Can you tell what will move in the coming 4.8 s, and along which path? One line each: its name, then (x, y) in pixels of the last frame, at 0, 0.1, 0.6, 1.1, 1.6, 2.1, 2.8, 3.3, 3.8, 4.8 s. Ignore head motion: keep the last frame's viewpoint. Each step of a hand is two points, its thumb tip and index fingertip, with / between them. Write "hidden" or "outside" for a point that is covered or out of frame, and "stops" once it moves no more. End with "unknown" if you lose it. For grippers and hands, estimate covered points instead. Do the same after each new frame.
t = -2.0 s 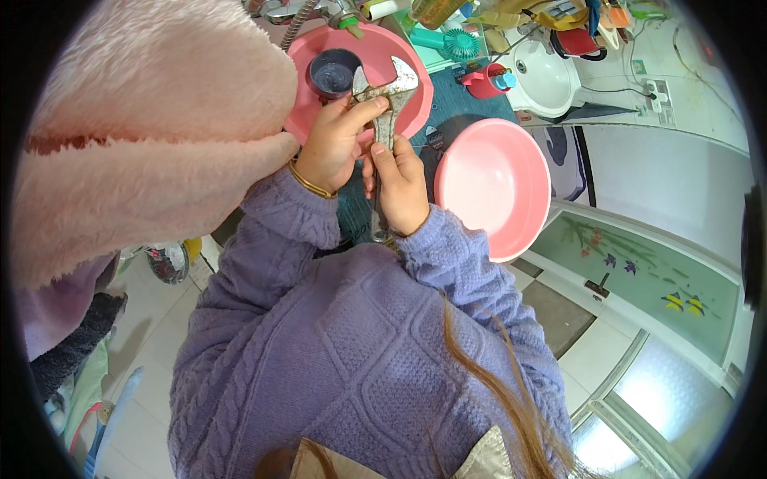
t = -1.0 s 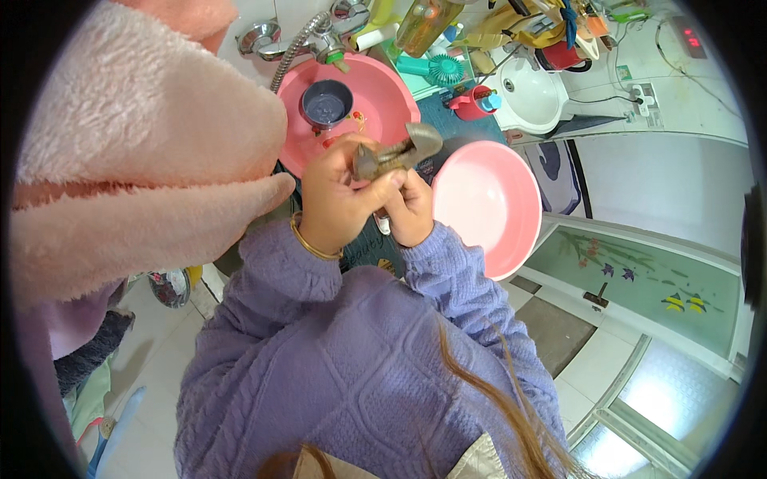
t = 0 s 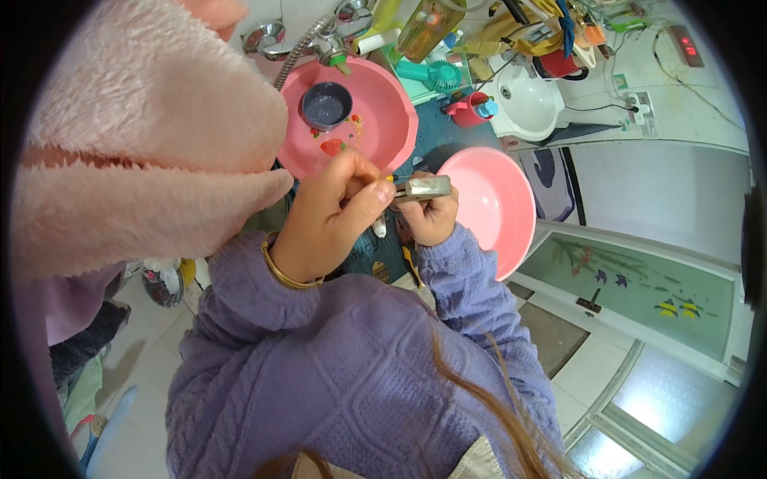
metal adjustable wrench: (416, 192) (412, 188) (400, 164) (405, 157) (403, 157) (404, 154) (396, 157) stops
left hand: (385, 191)/(375, 188) (379, 182)/(371, 188) (361, 143)/(360, 152) (374, 137)/(370, 147) (368, 129)/(367, 142) (374, 121)/(372, 132) (363, 118)/(359, 134) (362, 116)/(353, 134) (374, 122)/(364, 137) (367, 113)/(360, 129)
right hand: (394, 197)/(401, 190) (390, 196)/(403, 189) (388, 184)/(393, 173) (386, 162)/(381, 144) (390, 159)/(383, 142) (391, 158)/(379, 142) (397, 155)/(383, 141) (391, 149)/(375, 145) (387, 148)/(377, 147) (391, 142)/(374, 140)

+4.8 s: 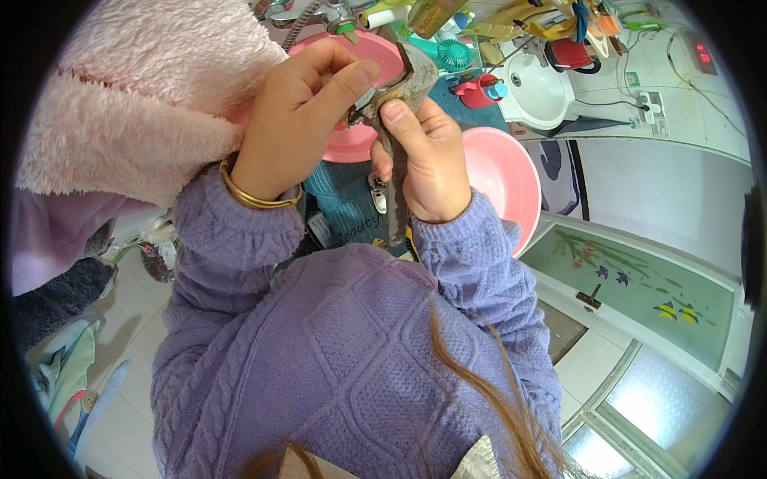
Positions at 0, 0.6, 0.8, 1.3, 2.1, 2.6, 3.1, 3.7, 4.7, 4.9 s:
metal adjustable wrench: (394, 117) (399, 117) (400, 114) (391, 117) (408, 159) (372, 170) (360, 156) (360, 164) (372, 150) (373, 151)
left hand: (372, 68)/(364, 86) (365, 83)/(360, 86) (367, 85)/(362, 90) (368, 93)/(356, 98) (380, 133)/(372, 101) (357, 116)/(384, 107) (371, 99)/(402, 112) (376, 119)/(402, 127) (353, 96)/(372, 94) (363, 123)/(366, 109)
right hand: (395, 101)/(378, 101) (378, 114)/(380, 111) (385, 113)/(383, 102) (380, 109)/(375, 105) (380, 165)/(421, 152) (366, 205)/(364, 158) (357, 158)/(345, 149) (358, 172)/(355, 125) (375, 137)/(371, 125) (372, 138)/(367, 129)

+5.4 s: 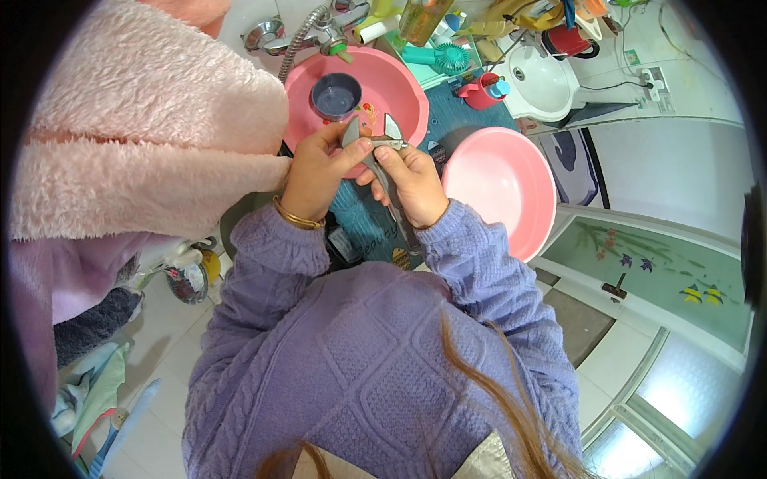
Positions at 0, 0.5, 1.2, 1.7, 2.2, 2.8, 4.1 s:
left hand: (367, 142)/(367, 127) (367, 135)/(367, 120) (355, 127)/(360, 121) (349, 123)/(353, 122) (352, 128)/(357, 122) (358, 120)/(362, 118) (375, 116)/(374, 127)
right hand: (380, 150)/(363, 152) (381, 146)/(372, 144) (382, 147)/(374, 145) (375, 146)/(368, 146) (376, 148)/(368, 143) (371, 154)/(369, 150) (367, 163)/(369, 164)

